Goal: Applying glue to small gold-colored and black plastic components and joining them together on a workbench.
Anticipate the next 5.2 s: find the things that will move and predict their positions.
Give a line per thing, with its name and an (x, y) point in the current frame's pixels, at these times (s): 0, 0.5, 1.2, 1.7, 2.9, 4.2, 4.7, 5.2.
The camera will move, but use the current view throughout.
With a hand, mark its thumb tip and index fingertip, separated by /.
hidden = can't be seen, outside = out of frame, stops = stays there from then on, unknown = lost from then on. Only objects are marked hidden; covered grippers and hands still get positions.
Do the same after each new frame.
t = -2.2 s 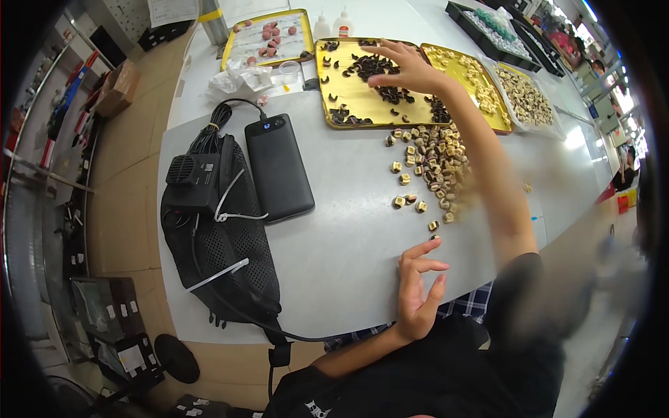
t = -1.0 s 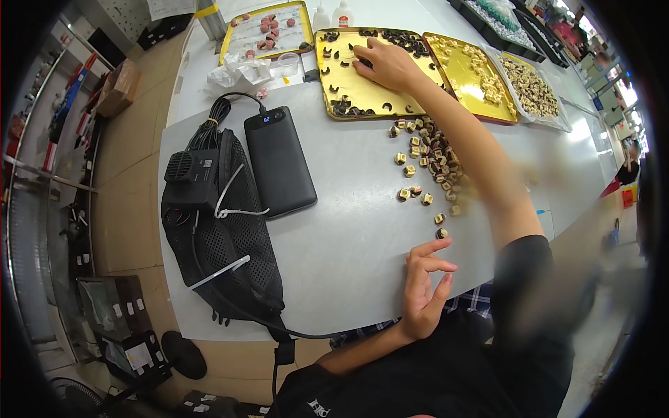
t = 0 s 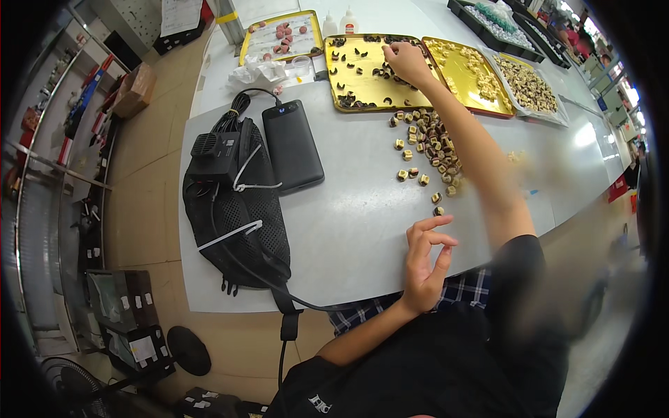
handful of black curved plastic pieces: (394, 50) (394, 51) (391, 136) (380, 238) (383, 222) stops
black C-shaped plastic piece: hidden hidden hidden hidden (410, 229) (424, 238) (435, 243) (459, 247)
left hand: (450, 249)/(452, 244) (448, 250)/(451, 245) (451, 312)/(456, 313) (382, 254)/(373, 234) (392, 249)/(395, 231) (424, 248)/(421, 230) (435, 250)/(433, 237) (459, 256)/(461, 240)
right hand: (383, 46)/(388, 54) (385, 48)/(387, 55) (363, 202)/(380, 200) (376, 248)/(373, 230) (423, 238)/(422, 232) (451, 235)/(464, 235) (512, 203)/(532, 186) (517, 205)/(518, 190)

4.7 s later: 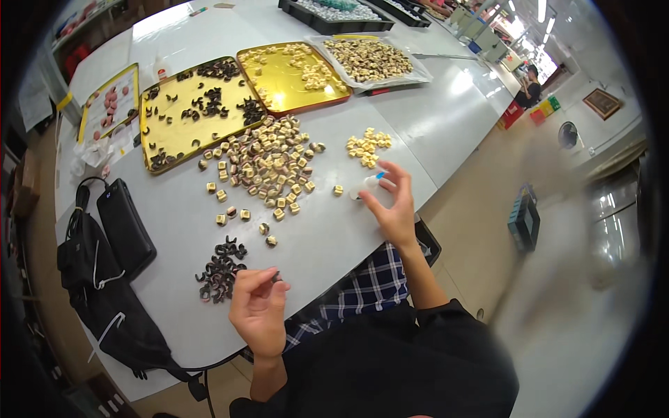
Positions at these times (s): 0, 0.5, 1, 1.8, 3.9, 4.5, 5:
glue bottle with blue needle tip: (365, 188) (377, 189) (385, 194) (374, 211) (377, 211) (377, 209) (379, 206)
black C-shaped plastic piece: (277, 278) (311, 269) (329, 254) (338, 263) stops
left hand: (282, 284)/(272, 272) (316, 277)/(309, 261) (335, 258)/(322, 244) (346, 265)/(332, 257) (345, 268)/(338, 253) (351, 270)/(338, 253) (350, 272)/(334, 255)
right hand: (369, 192)/(389, 164) (372, 193)/(372, 175) (396, 181)/(380, 177) (395, 198)/(370, 199) (406, 200)/(376, 200) stops

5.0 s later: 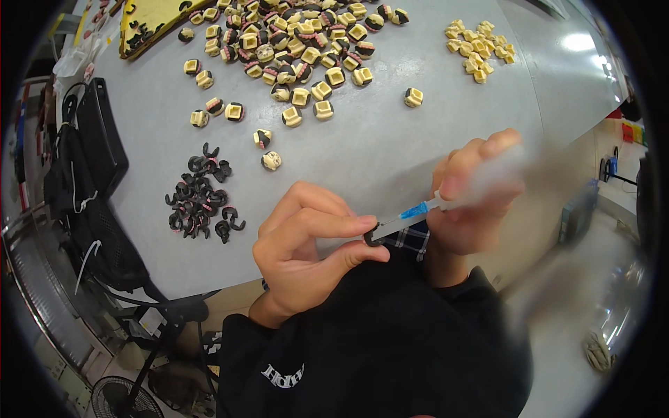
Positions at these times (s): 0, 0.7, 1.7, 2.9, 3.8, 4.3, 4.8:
glue bottle with blue needle tip: (482, 179) (533, 107) stops
black C-shaped plastic piece: (371, 236) (345, 223) (357, 223) (380, 238) (388, 163) hidden hidden
small gold plastic piece: hidden hidden (470, 139) (388, 242) (394, 166) hidden hidden
left hand: (384, 251)/(366, 223) (363, 237)/(340, 213) (372, 235)/(352, 211) (381, 250)/(371, 223) (313, 262)/(328, 227) (323, 301)/(356, 256) (365, 264)/(377, 241)
right hand: (530, 192)/(480, 147) (529, 113)/(550, 107) (468, 148)/(481, 123) (394, 256)/(375, 197) (390, 185)/(384, 146) (368, 156)/(408, 42) (293, 123)/(289, 14)

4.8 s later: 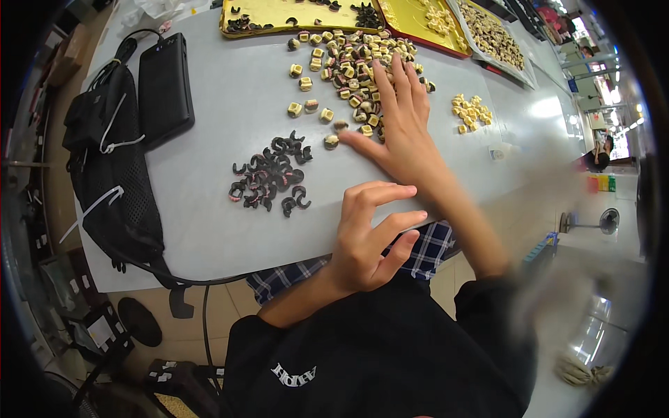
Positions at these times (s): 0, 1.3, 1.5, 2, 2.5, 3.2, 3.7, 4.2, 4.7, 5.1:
glue bottle with blue needle tip: (502, 152) (502, 152) (502, 152) (502, 152) (502, 152) (497, 149) (474, 176) (475, 183) stops
black C-shaped plastic piece: (305, 154) (305, 154) (302, 160) (424, 206) (443, 204) (422, 213) (427, 204) stops
left hand: (412, 230)/(421, 212) (371, 249)/(382, 236) (373, 249)/(384, 238) (407, 216)/(407, 196) (408, 220)/(418, 201) (393, 223)/(397, 205) (398, 219)/(405, 200) (399, 227)/(405, 201) (397, 235)/(411, 203) (399, 236)/(411, 203)
right hand: (349, 140)/(380, 66) (326, 178)/(316, 167) (328, 175)/(319, 165) (411, 215)/(414, 202) (423, 212)/(423, 204) (492, 144)/(502, 137) (494, 176)/(470, 158) (498, 178)/(471, 166) (495, 183)/(462, 170) (495, 185)/(464, 171)

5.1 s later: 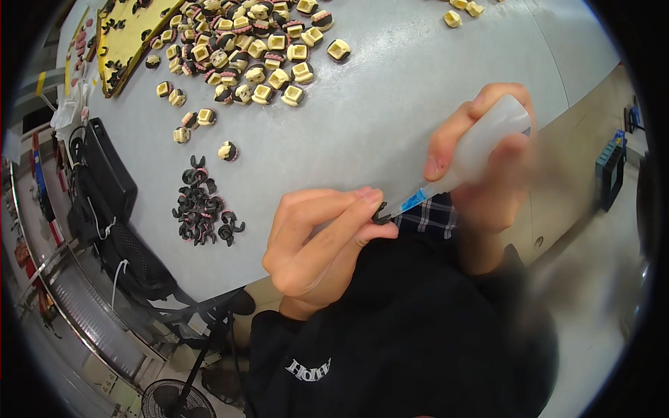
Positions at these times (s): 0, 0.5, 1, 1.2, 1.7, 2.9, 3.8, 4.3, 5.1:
glue bottle with blue needle tip: (483, 144) (483, 144) (488, 143) (486, 142) (519, 123) (468, 86) stops
black C-shaped plastic piece: (379, 215) (380, 215) (383, 214) (383, 213) (353, 215) (357, 192) (393, 237) (414, 231) (390, 241)
small gold plastic piece: hidden hidden hidden hidden hidden (474, 11) (403, 237) (417, 242) (398, 243)
left hand: (382, 225)/(371, 191) (385, 225)/(371, 192) (391, 224)/(371, 191) (390, 222)/(369, 192) (375, 229)/(348, 197) (364, 214)/(342, 187) (393, 257)/(384, 235) (384, 269)/(362, 236) (393, 255)/(382, 225)
right hand: (530, 146)/(467, 106) (533, 147)/(465, 106) (537, 148)/(472, 100) (537, 148)/(470, 100) (567, 135)/(520, 80) (481, 25)/(479, 3) (411, 258)/(406, 195) (413, 266)/(395, 177) (394, 261)/(396, 182)

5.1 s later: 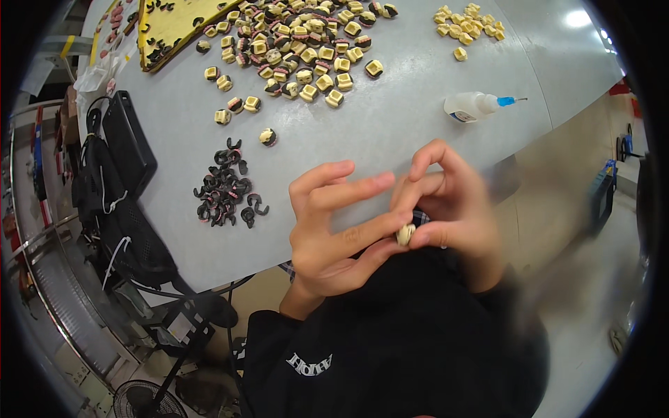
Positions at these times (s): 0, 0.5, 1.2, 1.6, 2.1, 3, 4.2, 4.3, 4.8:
glue bottle with blue needle tip: (469, 107) (469, 107) (469, 107) (469, 107) (469, 107) (485, 125) (478, 137) stops
black C-shaped plastic piece: (399, 234) (360, 102) stops
small gold plastic piece: (407, 235) (356, 102) stops
black C-shaped plastic piece: hidden hidden (297, 165) (368, 185) (383, 196) (384, 195) (401, 195) stops
left hand: (405, 241)/(402, 206) (278, 245)/(264, 233) (273, 192)/(265, 173) (370, 203)/(357, 163) (388, 207)/(375, 177) (381, 195)/(377, 175) (391, 196)/(394, 177) (394, 201)/(393, 176) (383, 194)/(393, 177)
right hand: (410, 239)/(414, 174) (313, 151)/(295, 134) (322, 163)/(299, 161) (377, 178)/(374, 176) (391, 192)/(399, 180) (495, 131)/(486, 103) (513, 129)/(473, 110) stops

